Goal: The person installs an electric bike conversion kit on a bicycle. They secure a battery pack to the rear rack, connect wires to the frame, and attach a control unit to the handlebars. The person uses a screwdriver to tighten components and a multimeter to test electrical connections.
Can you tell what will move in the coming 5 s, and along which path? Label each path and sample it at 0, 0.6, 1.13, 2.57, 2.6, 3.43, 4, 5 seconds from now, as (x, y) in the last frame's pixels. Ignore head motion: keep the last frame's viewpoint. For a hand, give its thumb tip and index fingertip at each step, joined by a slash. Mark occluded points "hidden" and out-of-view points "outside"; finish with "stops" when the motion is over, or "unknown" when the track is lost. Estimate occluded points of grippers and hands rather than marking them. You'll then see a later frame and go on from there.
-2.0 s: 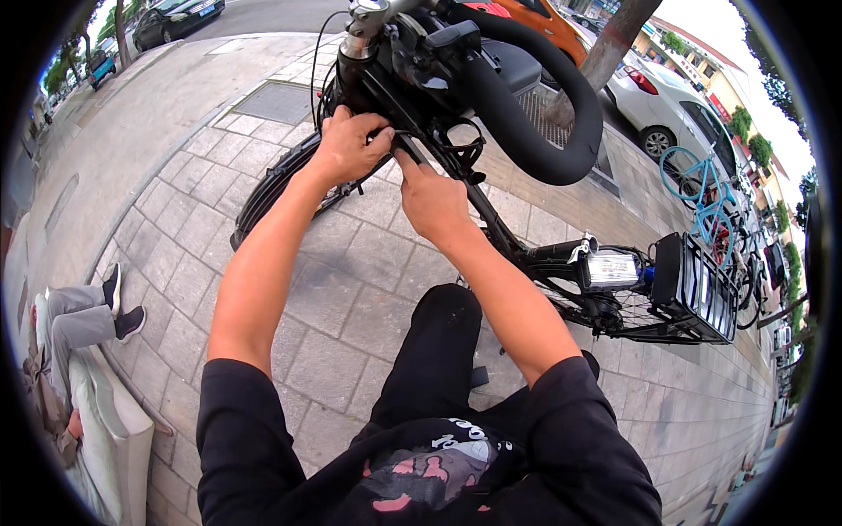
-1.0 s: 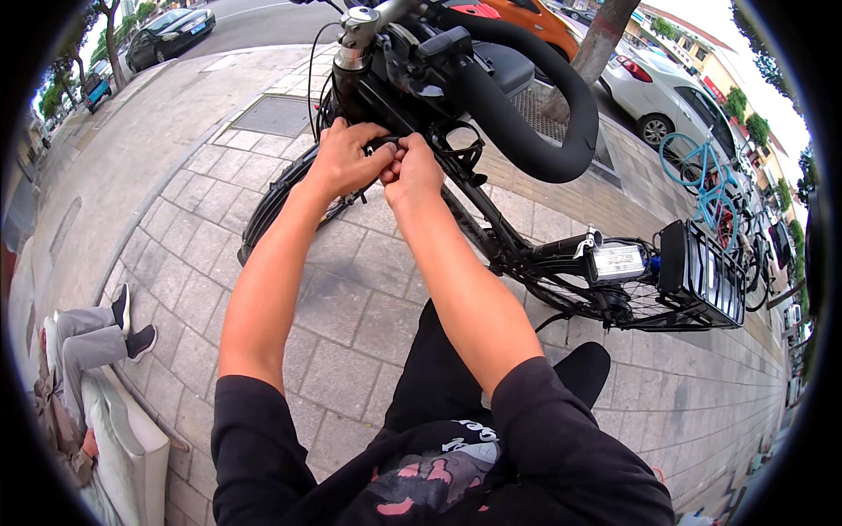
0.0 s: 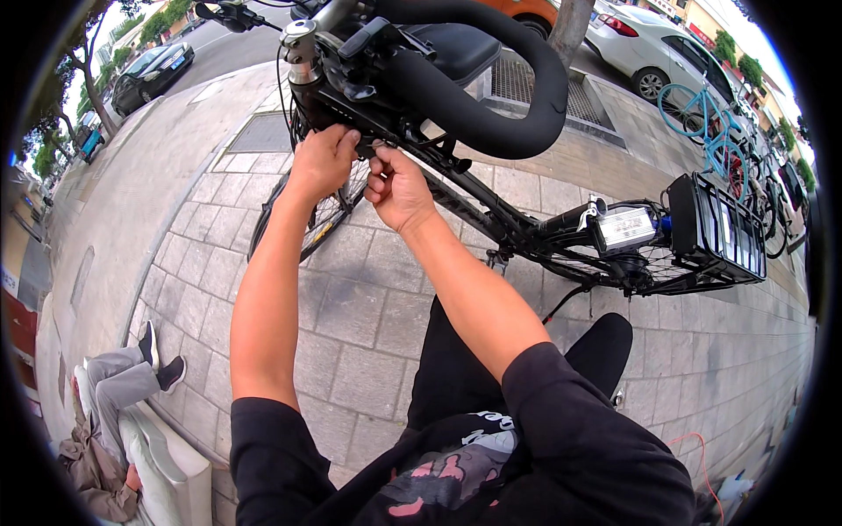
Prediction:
silver controller box with wires: (626, 226) (626, 226) (626, 226) (634, 232) (634, 232) (625, 246) stops
left hand: (354, 134)/(346, 146) (355, 132)/(342, 146) (354, 130)/(346, 143) (647, 212)/(648, 204) (646, 212)/(648, 204) (655, 211)/(656, 209) (656, 219)/(657, 216) (655, 224)/(655, 223)
right hand: (383, 146)/(377, 148) (363, 150)/(365, 152) (386, 168)/(377, 171) (630, 276)/(621, 273) (630, 277)/(621, 274) (632, 286)/(625, 286) stops

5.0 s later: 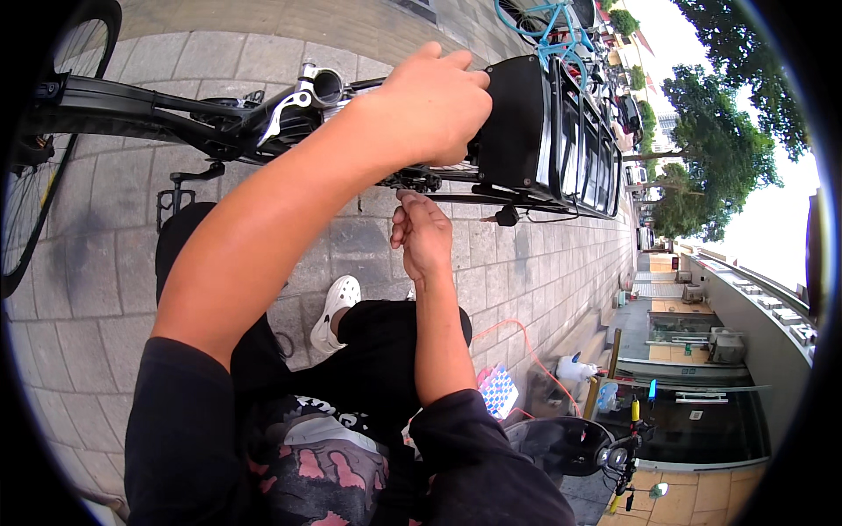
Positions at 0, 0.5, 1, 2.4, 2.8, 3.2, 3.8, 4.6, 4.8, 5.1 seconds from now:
silver controller box with wires: (390, 147) (393, 144) (388, 156) (408, 157) (403, 150) (398, 143) (425, 129) (427, 118) stops
left hand: (451, 121)/(453, 117) (454, 118)/(448, 114) (457, 130)/(453, 122) (465, 119)/(468, 101) (462, 128)/(465, 94) (443, 102)/(439, 78) (418, 155)/(420, 86) (409, 155)/(427, 83) (404, 154)/(425, 84) (399, 153)/(429, 83)
right hand: (408, 198)/(396, 195) (427, 205)/(417, 201) (439, 175)/(443, 163) (526, 161)/(548, 130) (517, 164)/(534, 132) (512, 162)/(529, 132) (514, 163)/(530, 134) (506, 164)/(529, 137) stops

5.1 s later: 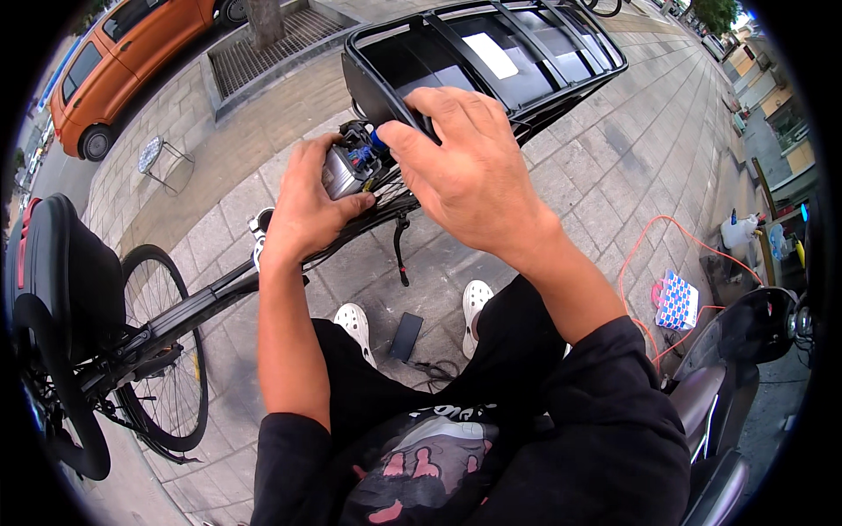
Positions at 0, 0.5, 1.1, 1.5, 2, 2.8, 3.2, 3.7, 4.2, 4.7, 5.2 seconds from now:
silver controller box with wires: (342, 172) (332, 178) (382, 156) (352, 166) (324, 136) hidden hidden hidden hidden hidden hidden
left hand: (366, 203)/(338, 138) (360, 204)/(338, 137) (372, 192)/(353, 123) (396, 163)/(373, 125) (362, 176)/(352, 144) (392, 287)/(392, 272) (386, 312)/(388, 300) (394, 308)/(392, 299) (388, 311)/(386, 302) (382, 314)/(379, 305) (381, 315)/(378, 305)
right hand: (409, 158)/(397, 129) (411, 163)/(397, 132) (521, 203)/(513, 190) (550, 213)/(546, 200) (585, 250)/(595, 235) (581, 329)/(582, 327) (570, 325)/(571, 322) (594, 304)/(589, 301) (585, 332)/(581, 324) (522, 375)/(516, 371) (562, 352)/(557, 347)

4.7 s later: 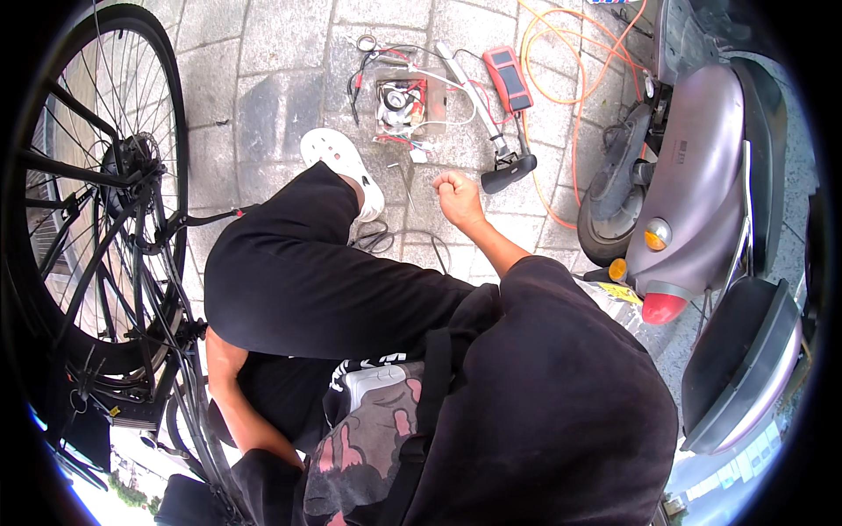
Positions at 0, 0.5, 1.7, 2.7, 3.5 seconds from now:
left hand: (243, 320)/(237, 308) (246, 317)/(239, 305) (250, 325)/(243, 318) (279, 484)/(266, 478) (422, 320)/(423, 313)
right hand: (445, 182)/(436, 182) (468, 132)/(457, 129) (416, 113)/(419, 110) (396, 82)/(393, 70) (313, 15)/(331, 4)

